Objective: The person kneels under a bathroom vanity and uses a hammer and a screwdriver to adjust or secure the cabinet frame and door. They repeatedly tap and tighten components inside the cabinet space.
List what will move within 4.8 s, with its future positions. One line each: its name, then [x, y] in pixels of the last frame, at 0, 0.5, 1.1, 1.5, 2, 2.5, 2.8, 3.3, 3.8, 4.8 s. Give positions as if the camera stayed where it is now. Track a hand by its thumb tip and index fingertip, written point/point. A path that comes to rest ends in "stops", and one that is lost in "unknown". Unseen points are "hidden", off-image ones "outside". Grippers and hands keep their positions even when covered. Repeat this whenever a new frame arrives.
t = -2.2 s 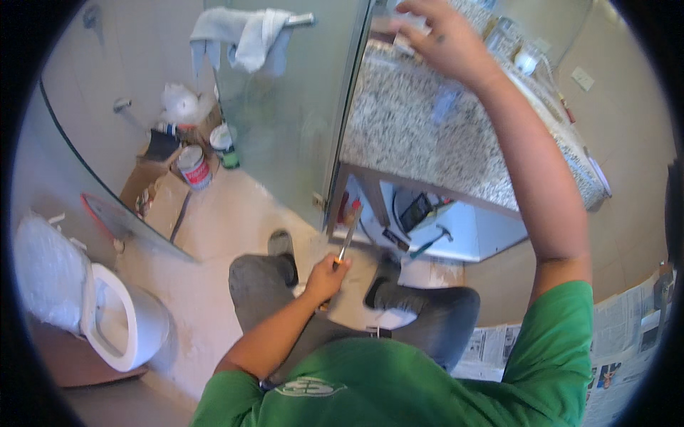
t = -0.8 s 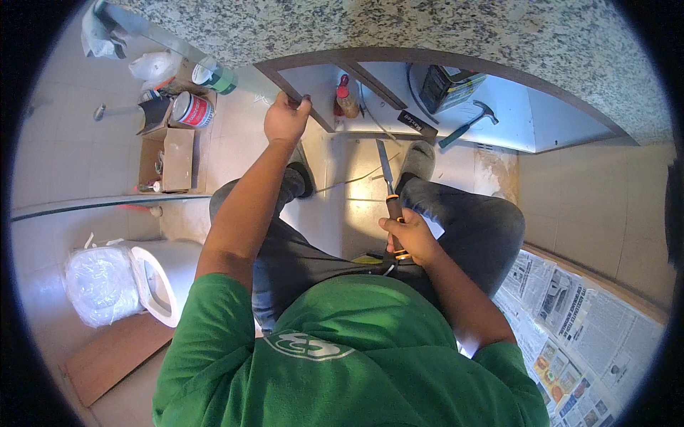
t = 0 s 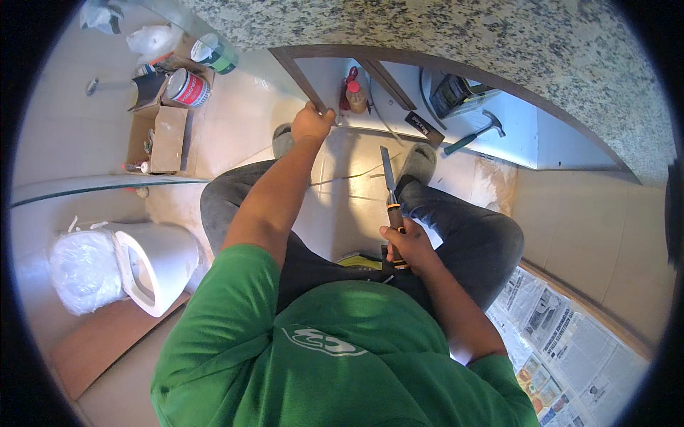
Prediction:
chisel with black and orange handle: [393, 207] [394, 199] [395, 187] [393, 172] [402, 117] [371, 82] [364, 76] [350, 69] [344, 63] [349, 61]
left hand: [332, 112]/[318, 108] [332, 129]/[318, 123] [377, 134]/[378, 143] [367, 124]/[375, 127] [360, 93]/[378, 100] [347, 69]/[364, 69] [343, 70]/[360, 65] [332, 66]/[349, 64] [330, 61]/[348, 57] [336, 58]/[354, 58]
right hand: [381, 229]/[388, 234] [387, 222]/[390, 225] [394, 227]/[400, 208] [410, 227]/[413, 205] [437, 168]/[444, 135] [398, 112]/[412, 78] [390, 96]/[406, 69] [373, 86]/[402, 65] [353, 73]/[388, 52] [357, 64]/[390, 50]

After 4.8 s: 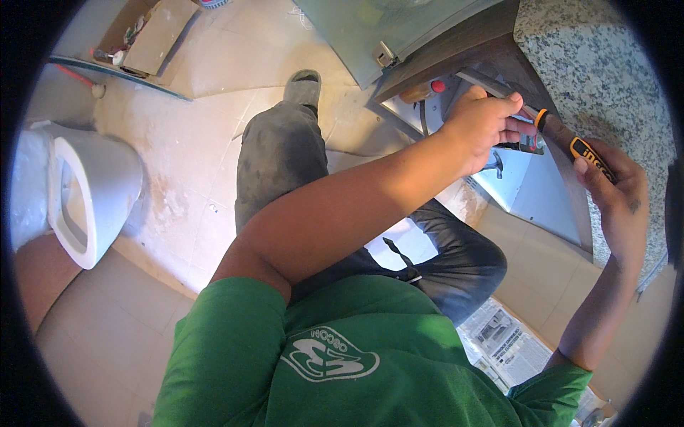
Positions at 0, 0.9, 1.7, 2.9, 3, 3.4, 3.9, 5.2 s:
chisel with black and orange handle: [540, 117] [541, 116] [525, 112] [527, 116] [527, 116] [522, 129] [529, 129] [522, 117]
left hand: [518, 95]/[525, 105] [521, 97]/[527, 105] [506, 91]/[512, 103] [505, 96]/[511, 106] [506, 96]/[511, 106] [501, 103]/[504, 112] [513, 109]/[523, 123] [524, 111]/[528, 118]
right hand: [577, 158]/[579, 152] [578, 155]/[579, 149] [564, 151]/[565, 145] [565, 148]/[563, 141] [565, 153]/[565, 145] [563, 184]/[568, 155] [563, 183]/[570, 153] [558, 156]/[559, 130]

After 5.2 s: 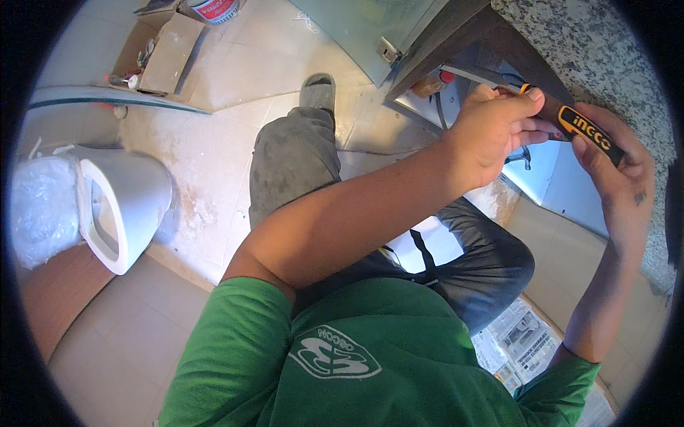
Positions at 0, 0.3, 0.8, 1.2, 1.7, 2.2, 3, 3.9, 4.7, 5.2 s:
chisel with black and orange handle: [528, 96] [523, 92] [510, 90] [497, 88] [503, 90] [515, 95] [503, 92] [493, 92] [474, 103] [450, 184]
left hand: [530, 88]/[536, 97] [530, 86]/[537, 95] [519, 86]/[524, 90] [507, 83]/[513, 89] [511, 85]/[519, 94] [519, 90]/[527, 97] [506, 85]/[516, 93] [498, 87]/[507, 94] [473, 100]/[483, 104] [443, 168]/[432, 160]
right hand: [572, 138]/[572, 107] [570, 135]/[571, 106] [560, 129]/[561, 104] [542, 123]/[543, 99] [551, 131]/[553, 105] [559, 134]/[560, 108] [545, 124]/[545, 102] [535, 127]/[535, 106] [505, 131]/[506, 116] [447, 213]/[448, 202]

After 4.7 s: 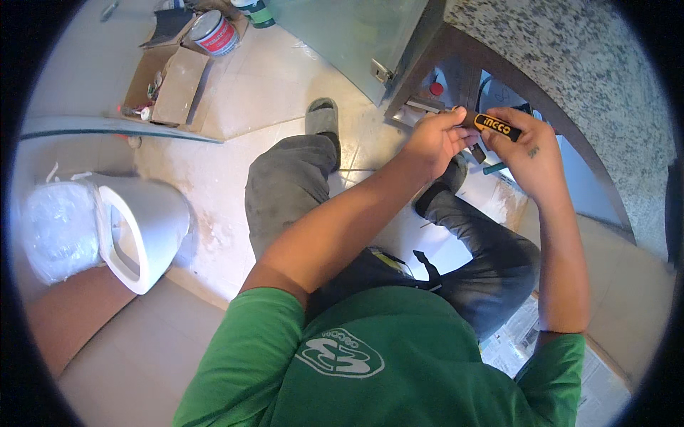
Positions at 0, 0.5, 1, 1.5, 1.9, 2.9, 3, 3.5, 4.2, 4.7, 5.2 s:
chisel with black and orange handle: [460, 115] [450, 196] [451, 201] [451, 199] [453, 199] [451, 200] [450, 200] [452, 200] [485, 194] [485, 203] [480, 193]
left hand: [458, 112]/[469, 114] [443, 182]/[431, 175] [405, 83]/[384, 76] [412, 64]/[393, 54] [420, 56]/[398, 45] [401, 90]/[381, 80] [401, 91]/[382, 81] [395, 107]/[377, 96] [464, 121]/[468, 120] [474, 120]/[485, 125] [448, 104]/[461, 111]
right hand: [490, 137]/[491, 123] [449, 224]/[450, 214] [443, 221]/[446, 215] [444, 218]/[447, 211] [445, 219]/[448, 212] [443, 213]/[445, 212] [443, 213]/[445, 212] [446, 215]/[447, 210] [483, 228]/[489, 207] [478, 233]/[488, 210] [481, 231]/[484, 224]

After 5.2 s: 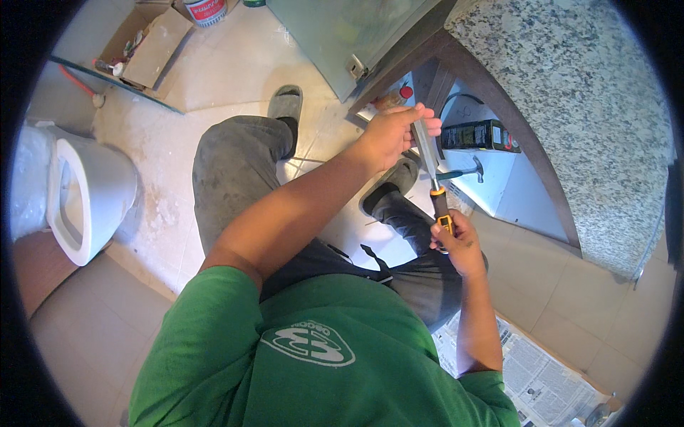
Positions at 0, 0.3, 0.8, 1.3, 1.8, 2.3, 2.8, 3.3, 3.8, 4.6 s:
chisel with black and orange handle: [436, 189] [457, 164] [459, 122] [457, 113] stops
left hand: [420, 105]/[430, 114] [430, 108]/[435, 118] [439, 98]/[439, 107] [453, 101]/[451, 106] [452, 99]/[454, 104] stops
right hand: [433, 226]/[436, 220] [463, 204]/[466, 194] [504, 147]/[495, 142] [507, 127]/[495, 129] [509, 129]/[500, 123] [505, 125]/[496, 118] stops

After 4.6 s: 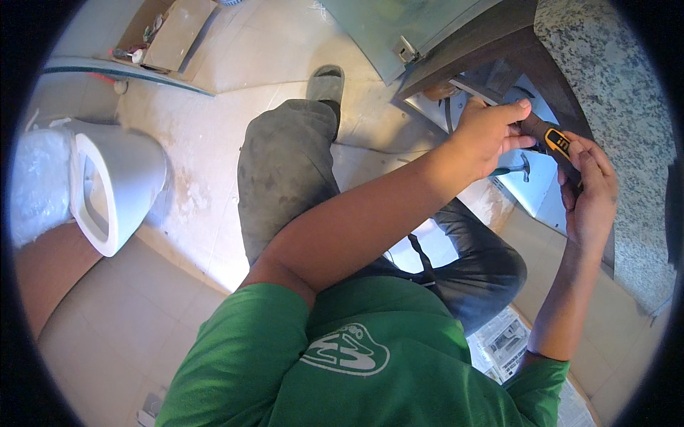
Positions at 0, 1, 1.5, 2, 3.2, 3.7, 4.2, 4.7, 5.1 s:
chisel with black and orange handle: [520, 116] [511, 112] [501, 112] [504, 112] [501, 108] [488, 112] [487, 112] [485, 108] [491, 122]
left hand: [521, 101]/[521, 106] [511, 99]/[511, 104] [505, 99]/[506, 105] [504, 100]/[505, 103] [503, 98]/[506, 104] [503, 105]/[505, 109] [497, 103]/[501, 109] [495, 103]/[497, 108] [499, 114]/[500, 119]
right hand: [574, 144]/[563, 136] [563, 134]/[553, 129] [551, 133]/[541, 128] [553, 133]/[544, 128] [551, 128]/[541, 125] [535, 123]/[526, 122] [532, 121]/[523, 122] [524, 121]/[516, 121] [533, 138]/[523, 136]

